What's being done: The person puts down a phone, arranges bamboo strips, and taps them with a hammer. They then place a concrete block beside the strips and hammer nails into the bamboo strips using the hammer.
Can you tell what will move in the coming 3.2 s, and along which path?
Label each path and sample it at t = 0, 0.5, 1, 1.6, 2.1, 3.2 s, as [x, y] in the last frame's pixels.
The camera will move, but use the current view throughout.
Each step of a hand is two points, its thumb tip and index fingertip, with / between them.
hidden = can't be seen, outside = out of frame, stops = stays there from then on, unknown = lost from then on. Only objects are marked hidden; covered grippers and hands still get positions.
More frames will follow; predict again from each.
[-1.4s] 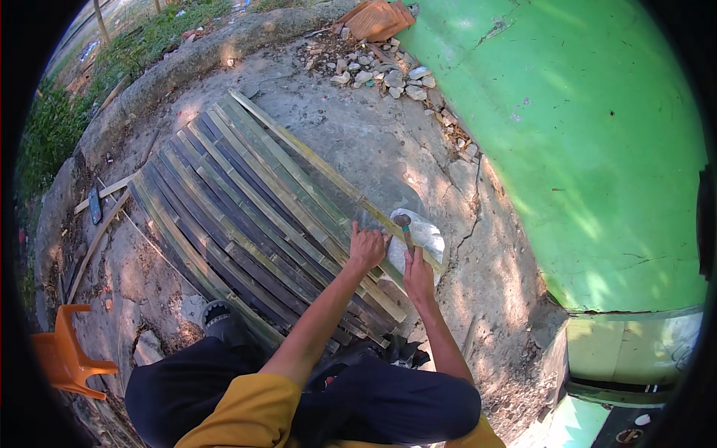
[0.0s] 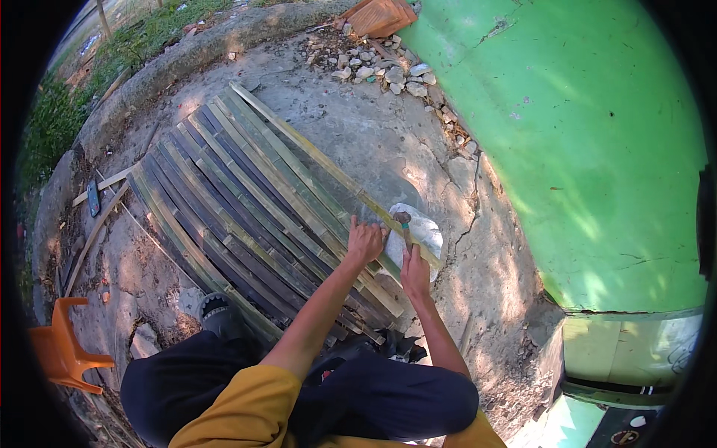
left hand: [383, 230]/[375, 234] [382, 228]/[375, 232] [380, 231]/[375, 234] [386, 232]/[375, 233] [385, 215]/[372, 219] [388, 237]/[375, 229]
right hand: [404, 250]/[409, 250] [405, 247]/[411, 248] [406, 248]/[411, 248] [410, 251]/[414, 253] [406, 237]/[415, 238] [409, 242]/[419, 239]

